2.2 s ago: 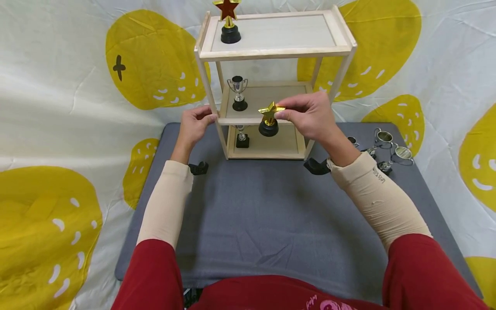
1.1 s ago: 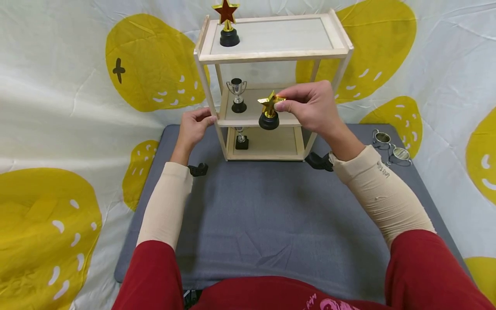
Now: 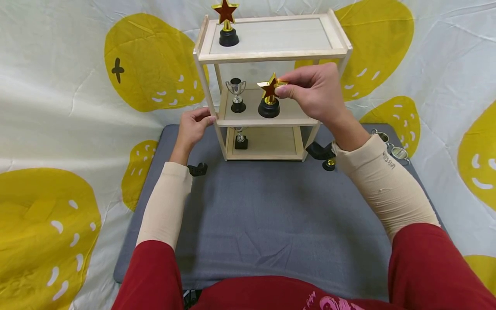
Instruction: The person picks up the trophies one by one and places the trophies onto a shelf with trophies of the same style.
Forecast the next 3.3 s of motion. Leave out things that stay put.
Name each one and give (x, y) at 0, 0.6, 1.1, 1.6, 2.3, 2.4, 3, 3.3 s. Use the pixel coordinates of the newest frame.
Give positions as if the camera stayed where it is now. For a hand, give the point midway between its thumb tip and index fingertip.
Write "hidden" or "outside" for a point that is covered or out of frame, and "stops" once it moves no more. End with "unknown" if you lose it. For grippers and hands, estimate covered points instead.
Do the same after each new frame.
gold and red star trophy: (270, 97) (269, 91) (269, 84) (269, 76) (270, 65) (270, 64) (271, 54) (271, 51)
right hand: (281, 86) (282, 79) (282, 72) (284, 63) (284, 51) (284, 49) (286, 37) (286, 34)

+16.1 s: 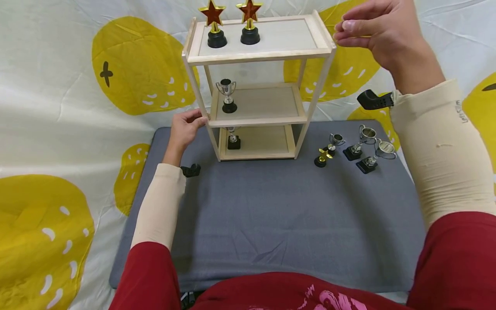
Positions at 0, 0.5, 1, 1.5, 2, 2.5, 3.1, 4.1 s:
right hand: (350, 20) (357, 49) (360, 70) (360, 86) (359, 109) (357, 123) (352, 135) (337, 149)

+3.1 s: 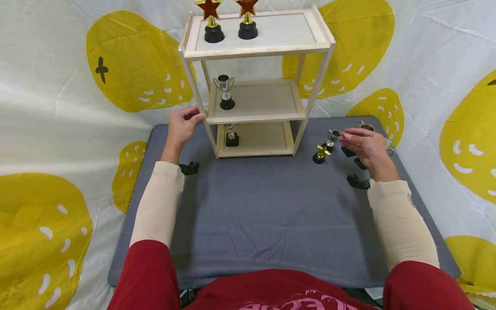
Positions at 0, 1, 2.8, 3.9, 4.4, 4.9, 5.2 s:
right hand: (351, 132) (336, 146) (330, 149) (331, 149) stops

